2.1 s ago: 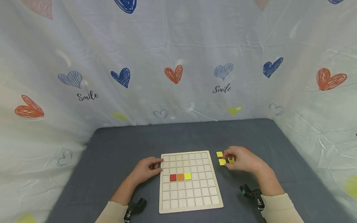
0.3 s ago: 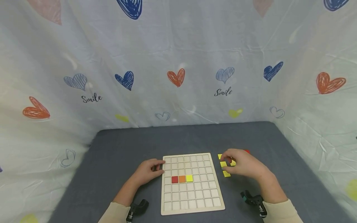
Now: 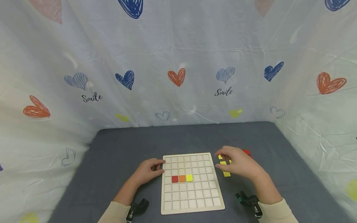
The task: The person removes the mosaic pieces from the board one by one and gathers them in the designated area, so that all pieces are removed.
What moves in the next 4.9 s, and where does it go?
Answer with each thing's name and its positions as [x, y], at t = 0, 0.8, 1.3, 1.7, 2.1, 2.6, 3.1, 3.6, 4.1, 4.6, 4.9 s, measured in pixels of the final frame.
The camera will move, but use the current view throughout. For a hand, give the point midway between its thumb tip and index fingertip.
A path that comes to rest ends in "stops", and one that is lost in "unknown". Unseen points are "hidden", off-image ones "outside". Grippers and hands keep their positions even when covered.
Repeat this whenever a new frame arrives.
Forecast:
yellow square tile: [190, 178] [190, 178] [189, 178] [189, 178] [190, 177] [197, 170] [213, 159] [221, 161] [232, 165] [236, 170] [235, 171]
right hand: [214, 163] [192, 172] [189, 179] [190, 180] [191, 178] [199, 170] [214, 161] [223, 162] [233, 166] [237, 171] [237, 172]

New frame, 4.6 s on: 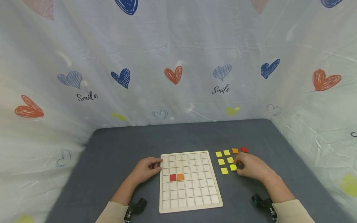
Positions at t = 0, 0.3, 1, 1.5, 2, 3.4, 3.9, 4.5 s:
right hand: [235, 168] [234, 170] [221, 165] [200, 166] [183, 174] [179, 178] stops

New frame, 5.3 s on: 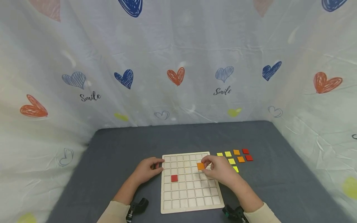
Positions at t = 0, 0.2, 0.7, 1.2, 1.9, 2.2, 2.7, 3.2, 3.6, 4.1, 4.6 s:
orange square tile: [201, 166] [209, 166] [231, 164] [244, 167] stops
right hand: [200, 168] [208, 167] [231, 165] [243, 168] [244, 168] [237, 163] [219, 160] [197, 165] [184, 170] [176, 178] [176, 178]

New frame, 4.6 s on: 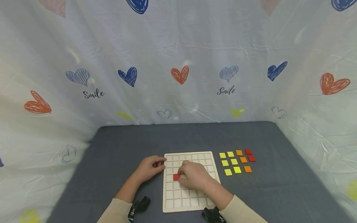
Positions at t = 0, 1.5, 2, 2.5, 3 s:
red square tile: [176, 177] [208, 162] [230, 164] [247, 168] hidden
right hand: [178, 178] [211, 165] [232, 166] [248, 170] unknown

